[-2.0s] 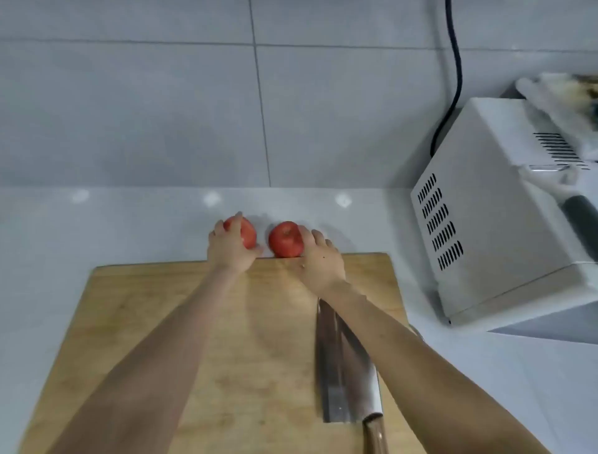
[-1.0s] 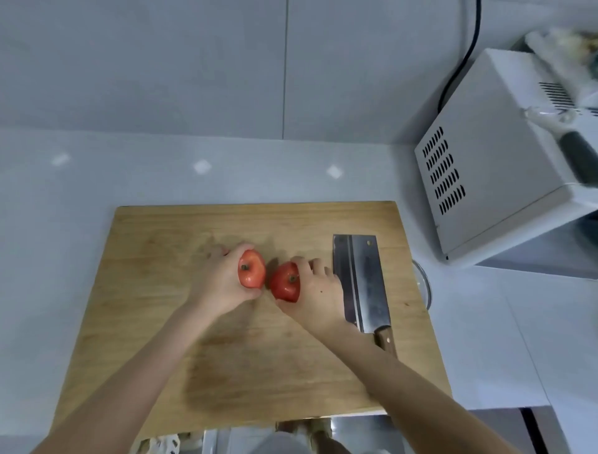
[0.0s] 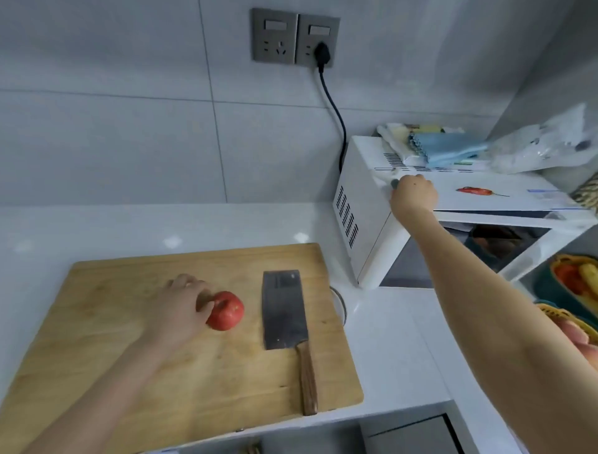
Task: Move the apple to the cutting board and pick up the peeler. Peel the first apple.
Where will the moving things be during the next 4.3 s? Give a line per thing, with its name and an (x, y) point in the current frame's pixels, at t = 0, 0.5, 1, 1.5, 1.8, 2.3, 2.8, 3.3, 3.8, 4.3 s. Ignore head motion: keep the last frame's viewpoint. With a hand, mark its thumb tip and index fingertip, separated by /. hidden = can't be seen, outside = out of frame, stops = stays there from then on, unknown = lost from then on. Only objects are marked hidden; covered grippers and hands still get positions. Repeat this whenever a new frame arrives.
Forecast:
larger light-red apple: (194, 301) (183, 305) (105, 315) (52, 332) (32, 348) outside outside outside outside outside
white peeler with green handle: (394, 183) (241, 302) (141, 413) (136, 423) (138, 419) (110, 405) outside outside outside outside
left hand: (212, 303)/(212, 291) (200, 325)/(185, 283) (120, 310)/(110, 289) (61, 326)/(66, 303) (34, 341)/(53, 317) outside/(2, 377) outside outside outside outside
right hand: (401, 184)/(406, 186) (240, 313)/(237, 301) outside/(148, 399) (108, 451)/(137, 400) (115, 449)/(139, 400) (73, 417)/(111, 412) outside outside outside outside

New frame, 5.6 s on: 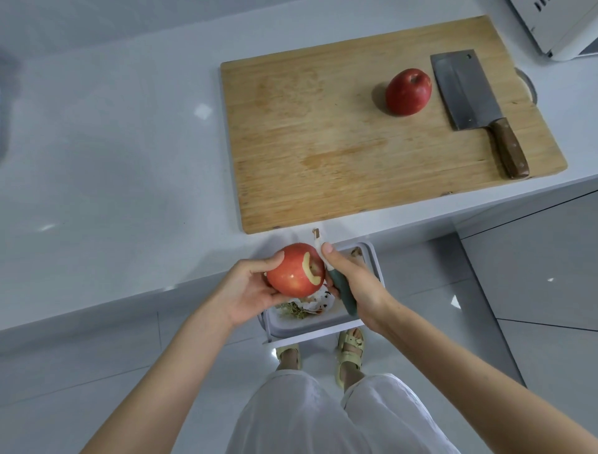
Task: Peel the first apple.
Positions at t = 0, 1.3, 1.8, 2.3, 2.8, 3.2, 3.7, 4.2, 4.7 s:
larger light-red apple: (295, 271) (276, 286) (264, 258) (278, 272) (275, 271) (283, 282) (288, 272) (280, 287) (272, 298)
white peeler with green handle: (334, 272) (325, 259) (332, 287) (329, 270) (332, 265) (337, 293) (330, 283) (326, 288) (329, 276)
left hand: (296, 257)/(300, 258) (278, 288)/(280, 266) (259, 269)/(259, 244) (273, 253)/(290, 254) (268, 249)/(290, 258) (285, 255)/(291, 264) (292, 267)/(290, 262) (287, 279)/(292, 277) (270, 294)/(291, 282)
right hand: (321, 244)/(320, 279) (304, 250)/(318, 273) (326, 280)/(352, 300) (313, 257)/(319, 269) (321, 255)/(345, 280) (325, 272)/(321, 296) (321, 263)/(318, 289) (309, 272)/(298, 262) (312, 261)/(304, 265)

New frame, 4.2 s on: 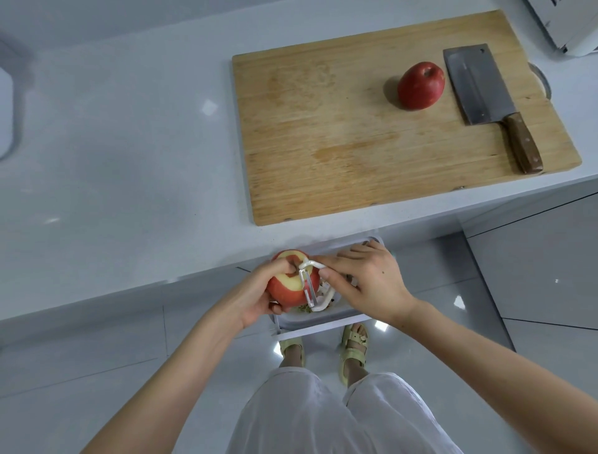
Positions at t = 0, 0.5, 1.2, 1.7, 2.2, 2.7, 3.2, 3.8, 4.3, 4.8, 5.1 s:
larger light-red apple: (292, 278) (285, 287) (284, 269) (291, 269) (287, 275) (291, 266) (294, 272) (291, 264) (278, 259) (285, 266) (288, 272)
white peeler with green handle: (339, 279) (341, 267) (356, 295) (329, 268) (344, 261) (350, 254) (345, 269) (336, 269) (342, 274) (332, 264) (337, 264)
left hand: (299, 269)/(304, 268) (284, 282)/(303, 272) (289, 269)/(298, 259) (295, 257)/(297, 259) (286, 263)/(294, 261) (290, 260)/(297, 253) (301, 271)/(308, 259) (299, 260)/(290, 254) (288, 253)/(277, 246) (293, 255)/(290, 258) (294, 261)/(298, 260)
right hand: (322, 262)/(311, 253) (324, 252)/(315, 256) (342, 261)/(334, 309) (314, 253)/(323, 261) (328, 245)/(335, 259) (336, 245)/(343, 265) (318, 280)/(329, 281) (308, 276)/(313, 272) (315, 285)/(317, 259) (316, 249)/(323, 263) (321, 247)/(323, 261)

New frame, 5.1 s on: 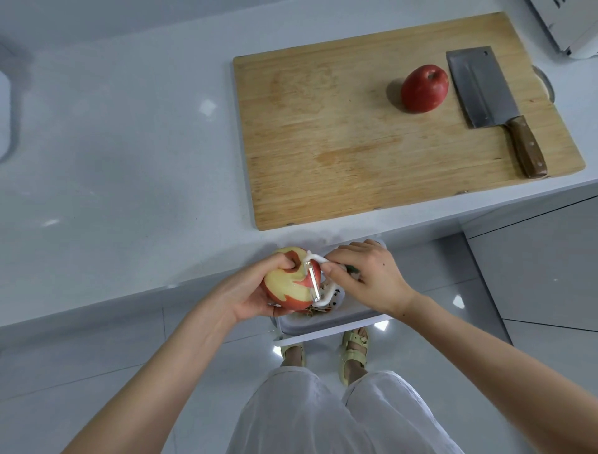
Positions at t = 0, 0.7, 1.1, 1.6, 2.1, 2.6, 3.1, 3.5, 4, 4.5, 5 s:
larger light-red apple: (292, 279) (292, 268) (285, 270) (292, 279) (287, 283) (286, 272) (287, 277) (280, 277) (278, 285) (288, 277) (288, 269)
left hand: (298, 268)/(301, 266) (302, 260)/(303, 259) (298, 263)/(298, 261) (300, 255)/(308, 272) (295, 268)/(306, 276) (294, 268)/(304, 268) (297, 273)/(298, 268) (290, 267)/(292, 267) (289, 275)/(293, 274) (287, 271)/(299, 265) (296, 273)/(298, 257)
right hand: (325, 254)/(327, 267) (314, 278)/(316, 259) (323, 283)/(328, 277) (316, 250)/(331, 269) (326, 244)/(341, 266) (334, 255)/(348, 277) (320, 276)/(330, 281) (319, 282)/(311, 258) (322, 256)/(324, 274) (322, 267)/(338, 289) (313, 279)/(313, 279)

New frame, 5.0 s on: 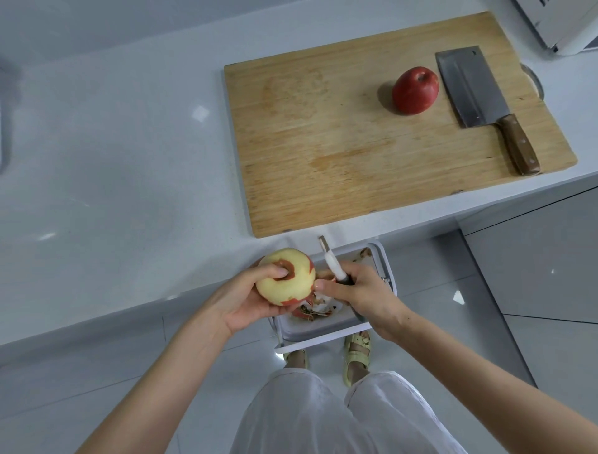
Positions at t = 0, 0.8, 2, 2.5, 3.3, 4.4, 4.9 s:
left hand: (294, 281)/(296, 264) (278, 276)/(288, 272) (295, 275)/(306, 260) (284, 269)/(298, 261) (279, 277)/(306, 271) (277, 269)/(304, 284) (287, 274)/(296, 261)
right hand: (312, 286)/(312, 285) (322, 255)/(310, 245) (331, 269)/(333, 279) (326, 250)/(320, 274) (331, 256)/(333, 271) (332, 244)/(319, 250) (335, 265)/(363, 288)

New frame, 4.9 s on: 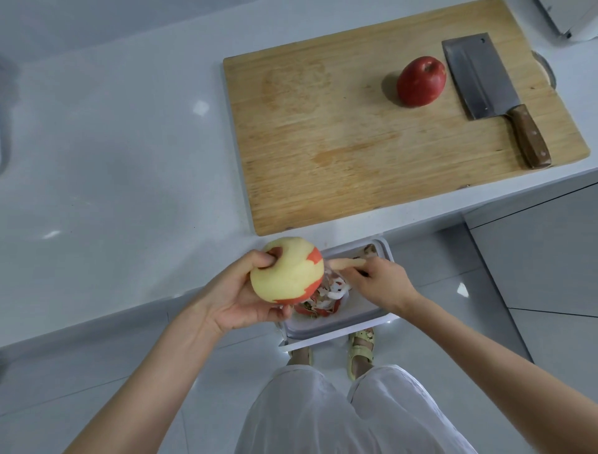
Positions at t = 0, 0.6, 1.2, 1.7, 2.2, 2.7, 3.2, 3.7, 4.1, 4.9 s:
white peeler with green handle: (351, 271) (353, 305) (336, 267) (353, 267) (361, 282) (340, 267) (351, 277) (355, 287) (351, 277) (336, 265)
left hand: (290, 275)/(299, 261) (287, 265)/(288, 258) (289, 260)/(298, 263) (292, 262)/(314, 278) (282, 254)/(300, 274) (288, 258)/(300, 274) (291, 266)/(304, 257) (294, 257)/(298, 252) (294, 265)/(291, 258) (295, 258)/(305, 264)
right hand: (339, 263)/(368, 287) (341, 296)/(337, 311) (322, 248)/(324, 257) (336, 254)/(338, 266) (343, 251)/(356, 294) (326, 244)/(338, 262) (343, 255)/(364, 284) (351, 284)/(354, 302) (339, 264)/(354, 270) (321, 246)/(333, 264)

